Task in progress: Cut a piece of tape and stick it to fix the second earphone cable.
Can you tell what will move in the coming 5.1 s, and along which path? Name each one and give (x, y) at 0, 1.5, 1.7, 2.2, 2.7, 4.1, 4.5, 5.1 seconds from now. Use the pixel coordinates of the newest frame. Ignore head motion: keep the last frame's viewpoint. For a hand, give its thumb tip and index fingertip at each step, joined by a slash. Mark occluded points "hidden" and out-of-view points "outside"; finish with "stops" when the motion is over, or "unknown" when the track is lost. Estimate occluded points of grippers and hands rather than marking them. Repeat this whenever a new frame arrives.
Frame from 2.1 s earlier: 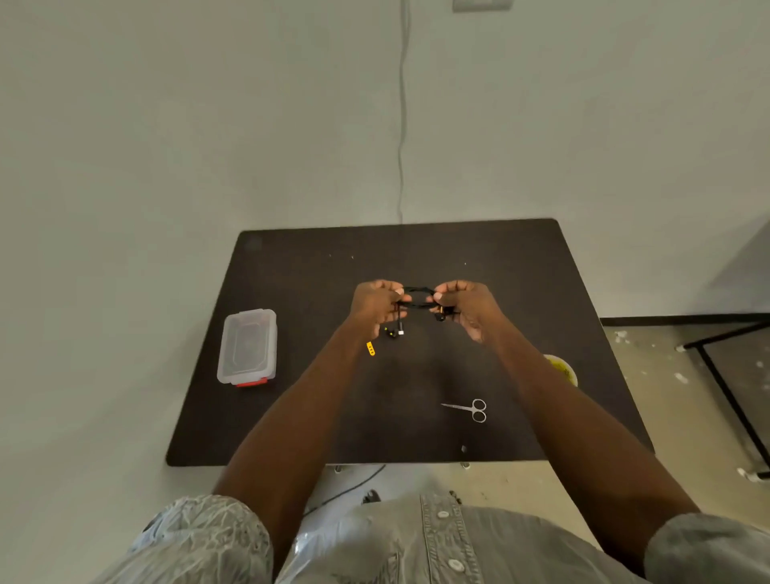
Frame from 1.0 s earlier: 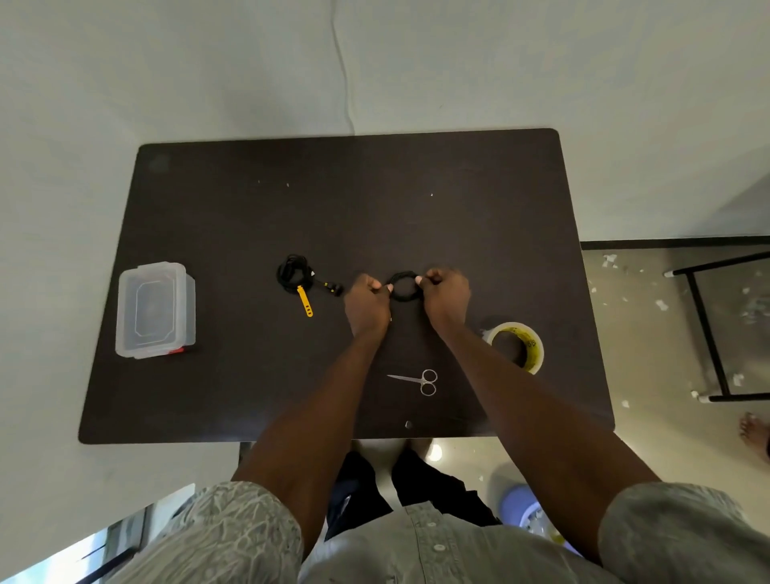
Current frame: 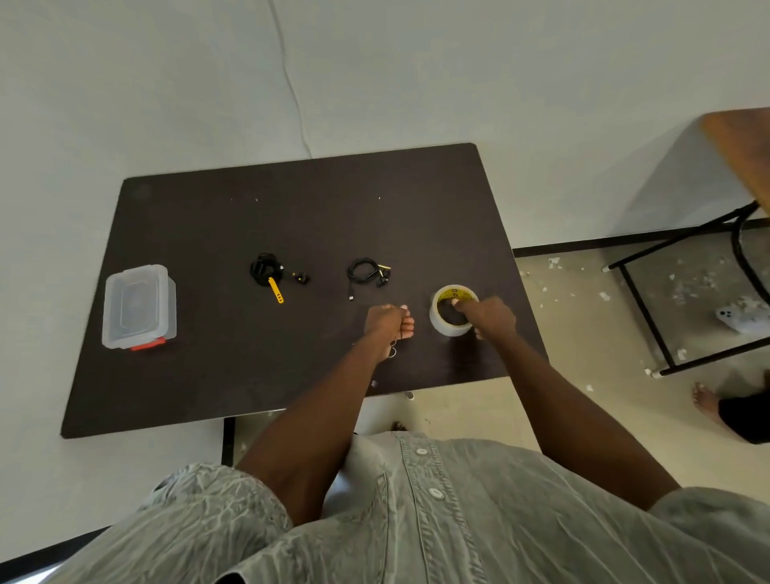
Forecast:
tape roll with yellow core: (455, 309) (349, 313) (342, 319) (349, 314) (399, 307) stops
left hand: (404, 309)/(409, 317) (312, 324)/(311, 324) (305, 328)/(304, 327) (306, 325)/(306, 325) (363, 318)/(365, 316) (372, 312)/(373, 309) (371, 316)/(374, 313) (370, 319)/(371, 317)
right hand: (457, 300)/(475, 313) (366, 320)/(376, 308) (357, 326)/(368, 313) (366, 321)/(375, 307) (414, 310)/(421, 297) (388, 363)/(395, 361) (405, 350)/(386, 354) (375, 366)/(373, 370)

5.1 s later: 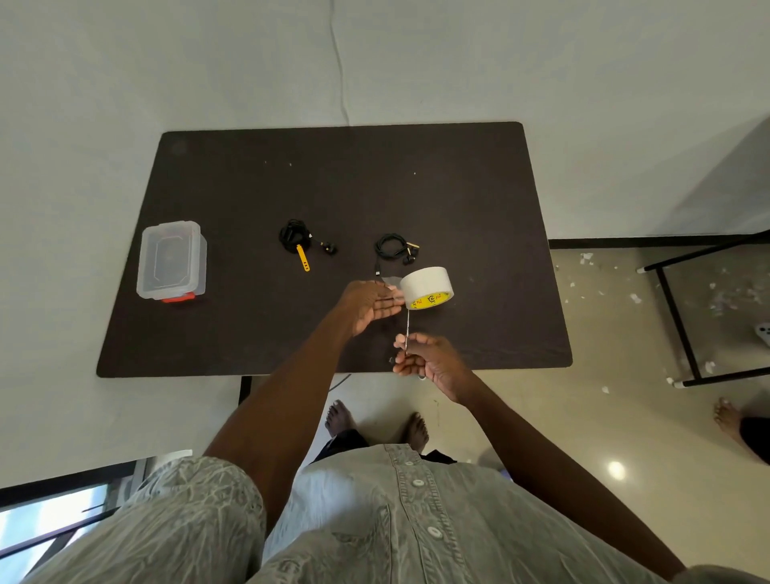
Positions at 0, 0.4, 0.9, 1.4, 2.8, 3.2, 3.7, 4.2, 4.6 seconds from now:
small silver scissors: (408, 335) (404, 329) (406, 324) (408, 319) (408, 313) (410, 317) (409, 314) (409, 307) (411, 304)
right hand: (397, 344)/(394, 346) (397, 331)/(388, 343) (401, 327)/(389, 336) (403, 323)/(393, 329) (402, 319)/(396, 325) (408, 322)/(399, 337) (405, 318)/(395, 327) (404, 314)/(396, 320) (404, 309)/(397, 317)

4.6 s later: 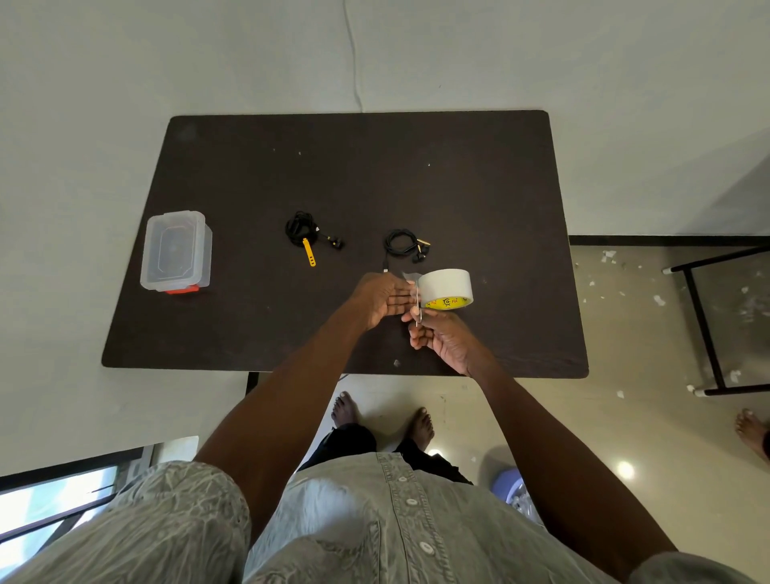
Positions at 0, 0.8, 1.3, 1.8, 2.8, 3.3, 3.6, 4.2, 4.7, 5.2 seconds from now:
tape roll with yellow core: (446, 289) (445, 289) (444, 289) (446, 289) (447, 290) (452, 294) (451, 296) (454, 297) stops
small silver scissors: (419, 305) (418, 304) (419, 303) (419, 302) (420, 304) (422, 309) (424, 308) (427, 317) (427, 334) (424, 327)
left hand: (411, 288)/(416, 289) (411, 290)/(414, 289) (411, 291)/(413, 288) (411, 292)/(413, 289) (412, 292)/(415, 289) (417, 296)/(419, 296) (415, 293)/(416, 292) (417, 299)/(420, 299) stops
right hand: (411, 313)/(403, 320) (410, 314)/(405, 321) (411, 313)/(406, 320) (412, 303)/(402, 319) (414, 298)/(410, 320) (417, 314)/(409, 326) (414, 316)/(414, 322) (415, 326)/(408, 332) (418, 344)/(408, 349) (416, 335)/(405, 345)

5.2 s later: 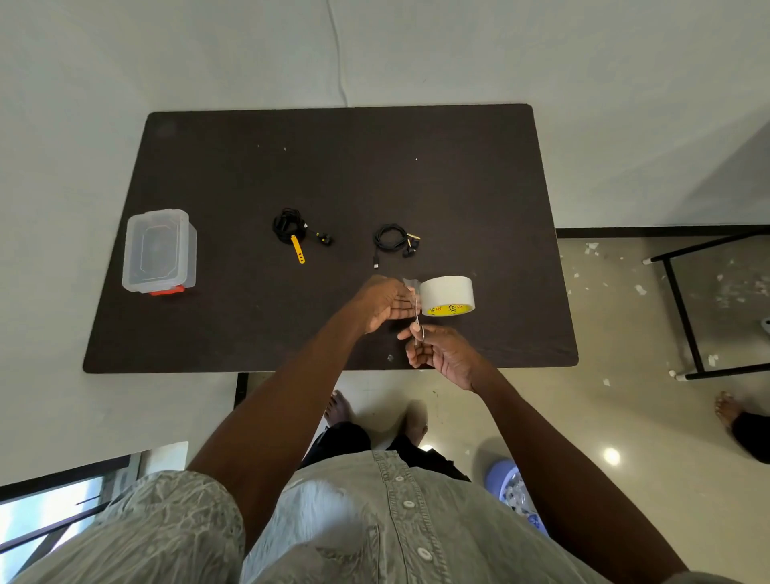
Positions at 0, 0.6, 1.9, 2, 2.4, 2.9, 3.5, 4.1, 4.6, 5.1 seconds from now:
right hand: (410, 329)/(398, 339) (409, 327)/(404, 339) (412, 326)/(404, 336) (412, 328)/(404, 337) (413, 324)/(408, 337) (416, 310)/(405, 329) (416, 320)/(405, 340) (415, 316)/(406, 334) (416, 315)/(407, 330) (411, 321)/(412, 334)

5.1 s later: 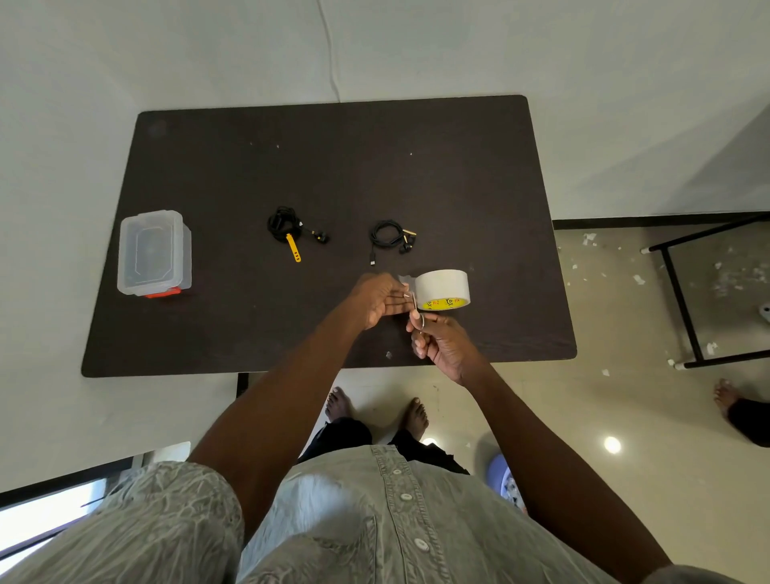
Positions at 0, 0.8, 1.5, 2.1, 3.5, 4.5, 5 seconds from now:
tape roll with yellow core: (443, 290) (443, 289) (437, 274) (441, 293) stops
small silver scissors: (416, 311) (416, 316) (429, 270) (488, 256) (478, 279) stops
piece of clear tape: hidden hidden hidden hidden hidden (411, 288) (397, 282)
left hand: (406, 292)/(409, 293) (407, 292)/(411, 294) (413, 290)/(417, 290) (406, 289)/(408, 287) (411, 294)/(411, 291) (407, 297)/(407, 293) (390, 294)/(393, 289)
right hand: (408, 318)/(410, 331) (406, 322)/(403, 338) (429, 292)/(439, 272) (472, 267)/(478, 272) (484, 276)/(487, 265) (445, 304)/(444, 270) (454, 305)/(449, 271)

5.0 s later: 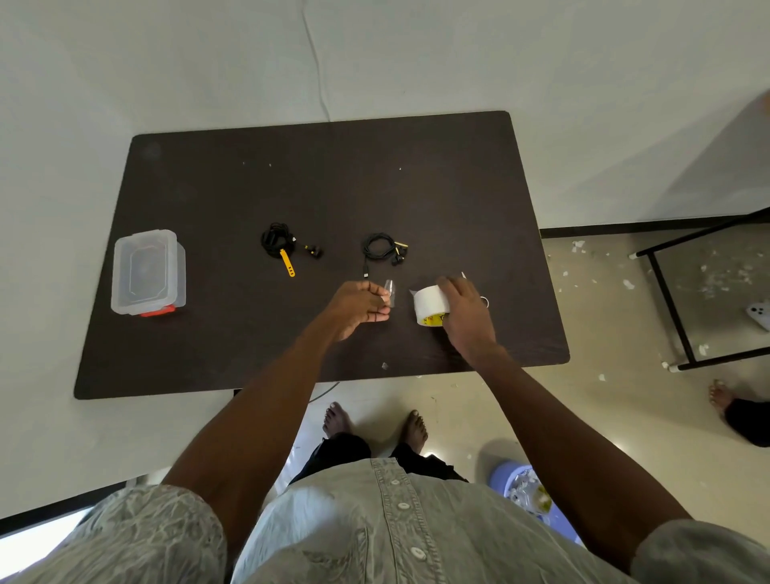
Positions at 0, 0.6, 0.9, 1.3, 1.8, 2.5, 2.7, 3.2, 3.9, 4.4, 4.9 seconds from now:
coiled black earphone cable: (381, 248) (381, 248) (381, 248) (381, 248) (381, 248) (381, 248) (381, 248) (380, 245) (371, 240) (338, 193) (310, 165)
piece of clear tape: (390, 293) (390, 295) (389, 287) (380, 281) (384, 281) (385, 266) (386, 256) (399, 236) (387, 227) (353, 173) (310, 147)
left hand: (384, 304)/(386, 299) (388, 307)/(389, 303) (388, 296)/(390, 294) (380, 292)/(381, 288) (380, 295)/(383, 290) (379, 280)/(382, 277) (377, 265)/(377, 259) (369, 236)/(363, 235) (367, 237)/(361, 228) (325, 178)/(332, 176) (284, 146)/(293, 137)
right hand: (446, 313)/(441, 280) (459, 312)/(465, 285) (451, 301)/(458, 296) (458, 302)/(465, 300) (404, 269)/(409, 284) (387, 270)/(390, 271) (391, 254)/(390, 254) (405, 230)/(401, 235) (393, 219)/(389, 223) (357, 168)/(355, 168) (310, 123)/(312, 125)

